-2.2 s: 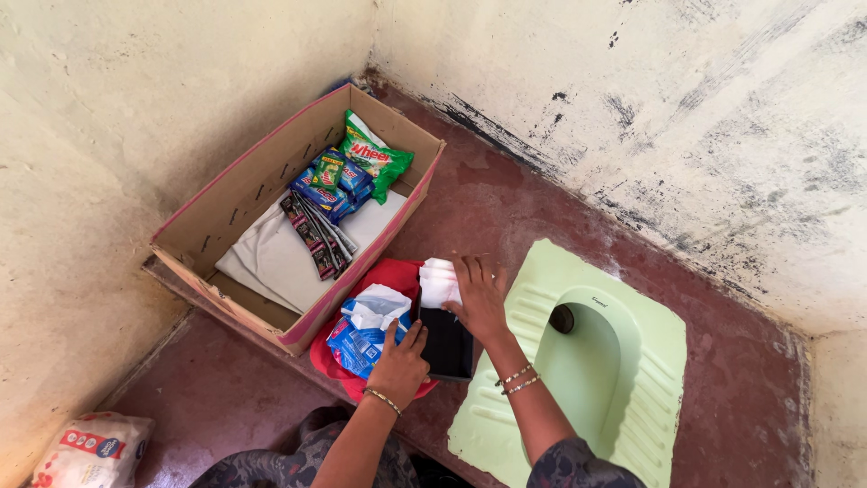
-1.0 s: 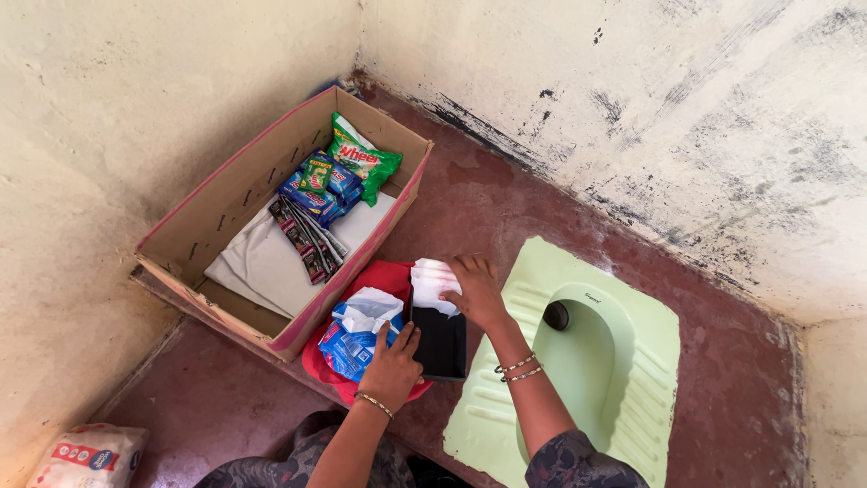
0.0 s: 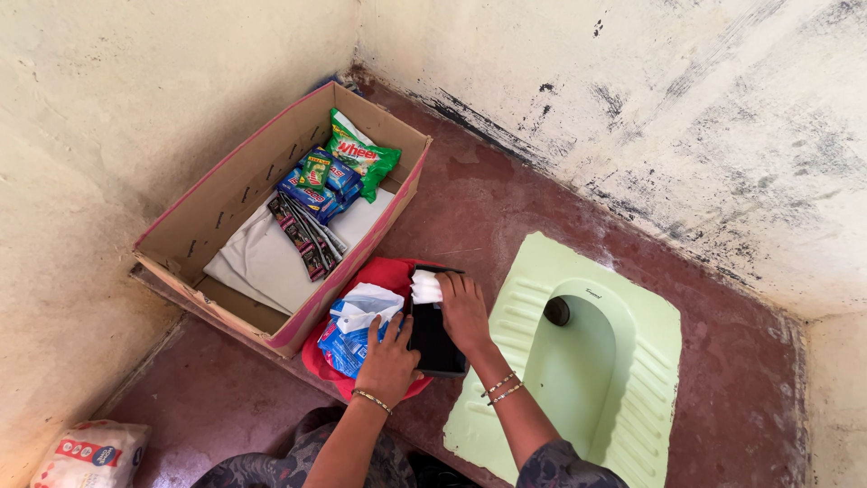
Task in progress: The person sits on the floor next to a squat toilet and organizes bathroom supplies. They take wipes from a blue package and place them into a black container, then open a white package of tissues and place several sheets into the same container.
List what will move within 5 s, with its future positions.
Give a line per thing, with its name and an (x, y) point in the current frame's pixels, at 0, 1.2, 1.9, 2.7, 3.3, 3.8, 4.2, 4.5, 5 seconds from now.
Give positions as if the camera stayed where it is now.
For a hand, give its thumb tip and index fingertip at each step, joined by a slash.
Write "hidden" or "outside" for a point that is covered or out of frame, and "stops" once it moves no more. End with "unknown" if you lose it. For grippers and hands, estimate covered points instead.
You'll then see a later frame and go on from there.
stack of white wrapped pads: (427, 286) (428, 280) (433, 293) (431, 313) (431, 341) (430, 349) (434, 349) (440, 351) (447, 350)
left hand: (419, 379)/(408, 365) (416, 378)/(405, 366) (417, 378)/(406, 363) (418, 375)/(398, 329) (420, 375)/(401, 342) (406, 378)/(396, 346) (404, 381)/(395, 340) (403, 381)/(395, 334) (401, 385)/(395, 322)
right hand: (447, 300)/(438, 273) (439, 285)/(436, 257) (429, 324)/(444, 273) (439, 333)/(436, 322) (426, 386)/(436, 318) (438, 381)/(422, 335) (436, 371)/(443, 319) (470, 315)/(476, 310) (470, 321)/(472, 324)

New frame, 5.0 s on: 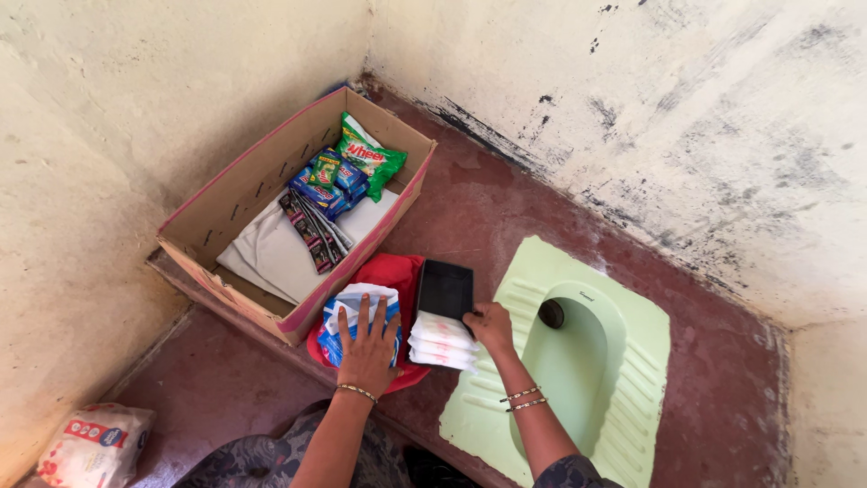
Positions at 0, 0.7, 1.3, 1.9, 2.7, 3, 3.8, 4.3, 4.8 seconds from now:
stack of white wrapped pads: (443, 342) (421, 258) (283, 238) (300, 230) (454, 295) (444, 319) stops
black rectangular container: (444, 304) (412, 215) (258, 194) (270, 188) (444, 259) (434, 284) (427, 277) stops
left hand: (398, 373)/(395, 313) (365, 334)/(346, 282) (248, 306)/(196, 275) (262, 306)/(207, 277) (256, 308)/(204, 281) (258, 306)/(209, 278) (250, 316)/(207, 281) (189, 357)/(137, 334) (178, 411)/(135, 401)
right hand: (466, 316)/(468, 320) (456, 226)/(454, 234) (328, 209)/(333, 212) (332, 197)/(333, 198) (475, 265)/(476, 260) (456, 289)/(455, 281) (401, 257)/(417, 224) (202, 325)/(199, 272) (200, 307)/(182, 273)

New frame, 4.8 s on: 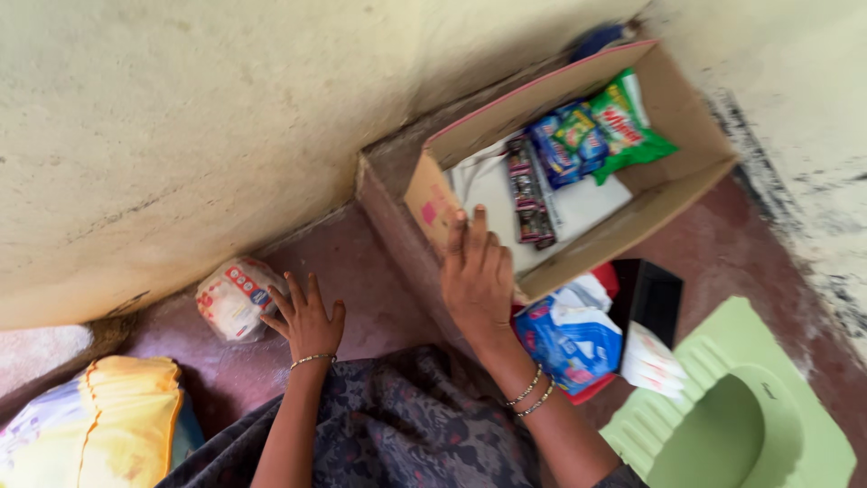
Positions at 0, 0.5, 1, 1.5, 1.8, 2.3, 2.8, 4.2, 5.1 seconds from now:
white plastic package with red print: (241, 298) (258, 297) (320, 278) (359, 239) (447, 264) (687, 445) (655, 459) (624, 455) (611, 458)
left hand: (340, 304)/(310, 274) (300, 328)/(295, 320) (341, 289)/(329, 275) (371, 257)/(360, 229) (440, 292)/(430, 245) (632, 373)/(632, 335) (659, 473)/(616, 380) (610, 427)/(587, 366) (594, 403)/(579, 395)
right hand: (453, 249)/(467, 212) (462, 241)/(488, 209) (457, 250)/(481, 210) (447, 282)/(474, 221) (484, 316)/(497, 263) (641, 472)/(720, 406) (665, 439)/(650, 413) (628, 430)/(617, 412) (633, 439)/(630, 424)

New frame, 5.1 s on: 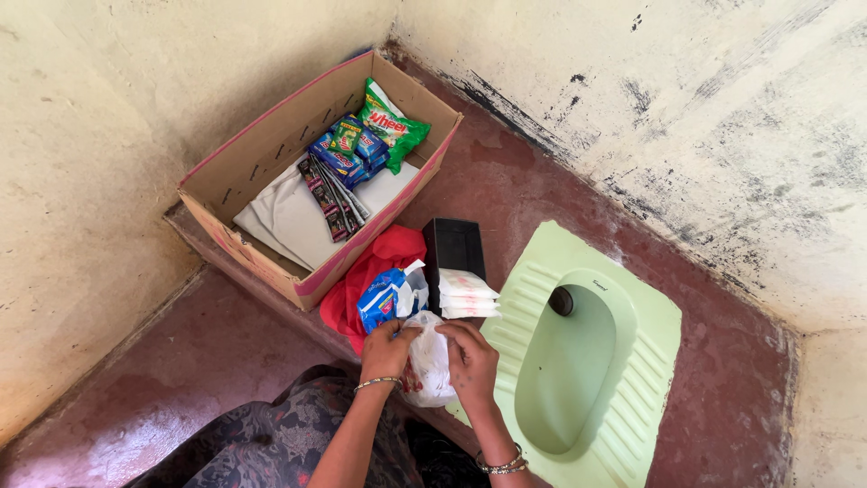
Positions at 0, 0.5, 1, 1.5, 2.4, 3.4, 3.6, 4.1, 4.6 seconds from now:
left hand: (417, 327)/(413, 329) (428, 340)/(413, 323) (433, 337)/(429, 324) (419, 345)/(427, 339) (416, 330)/(407, 315) (415, 331)/(432, 326) (416, 331)/(433, 326) (414, 320)/(408, 318) (412, 317)/(404, 311)
right hand: (451, 338)/(440, 327) (455, 348)/(451, 332) (440, 359)/(455, 337) (440, 353)/(455, 340) (431, 357)/(442, 336) (442, 363)/(452, 347) (447, 366)/(456, 350) (449, 360)/(461, 344) (426, 356)/(452, 322)

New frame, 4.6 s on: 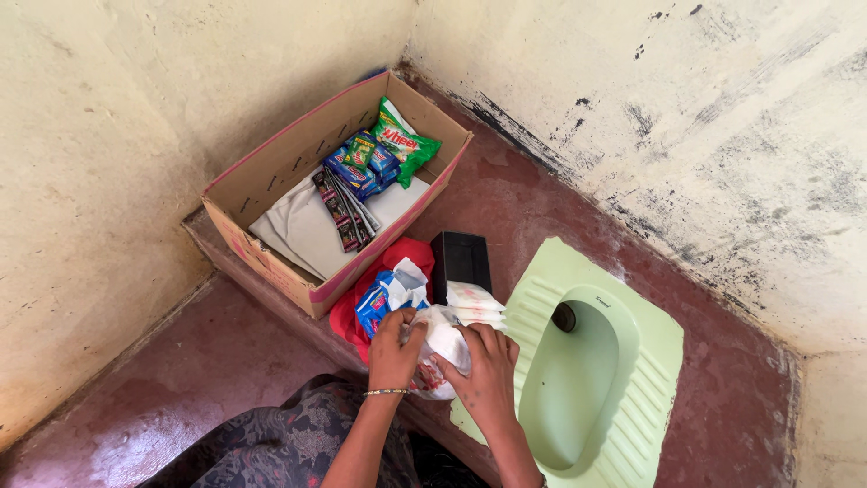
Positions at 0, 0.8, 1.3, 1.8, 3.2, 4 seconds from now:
left hand: (421, 323)/(413, 317) (415, 318)/(415, 306) (436, 342)/(429, 298) (435, 357)/(439, 319) (416, 358)/(427, 325) (412, 351)/(425, 332)
right hand: (434, 360)/(459, 328) (444, 337)/(453, 326) (455, 328)/(466, 314) (445, 355)/(452, 325) (470, 326)/(471, 325) (458, 326)/(460, 322)

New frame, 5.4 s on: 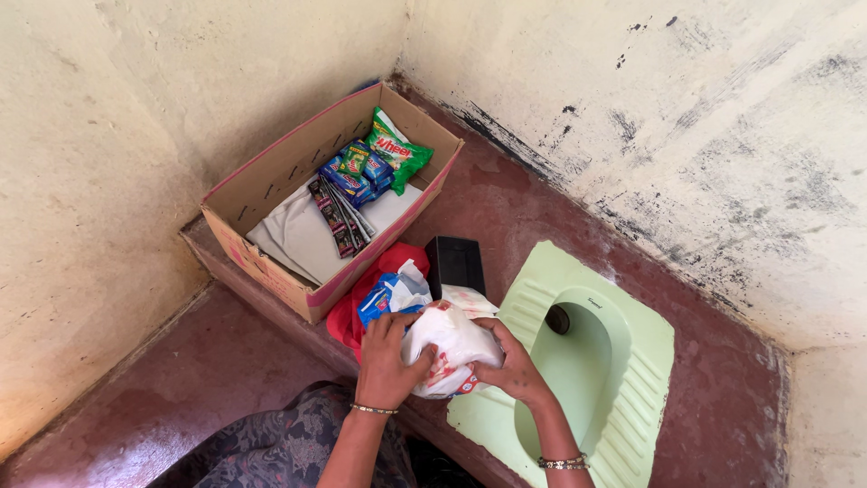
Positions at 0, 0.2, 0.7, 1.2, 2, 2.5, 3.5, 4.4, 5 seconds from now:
white plastic package with red print: (448, 350) (451, 351) (450, 339) (444, 333) (451, 351) (451, 351) (447, 337) (440, 334) (456, 349)
left hand: (431, 349)/(417, 315) (435, 353)/(422, 317) (424, 326)/(407, 316) (407, 318)/(394, 312) (429, 361)/(428, 319) (416, 365)/(430, 324) (410, 332)/(391, 306) (402, 324)/(381, 305) (430, 349)/(416, 317)
right hand: (472, 368)/(471, 326) (477, 367)/(469, 325) (487, 324)/(486, 310) (493, 314)/(489, 309) (473, 334)/(473, 309) (464, 331)/(465, 330) (483, 379)/(490, 298) (476, 337)/(472, 320) (491, 347)/(487, 323)

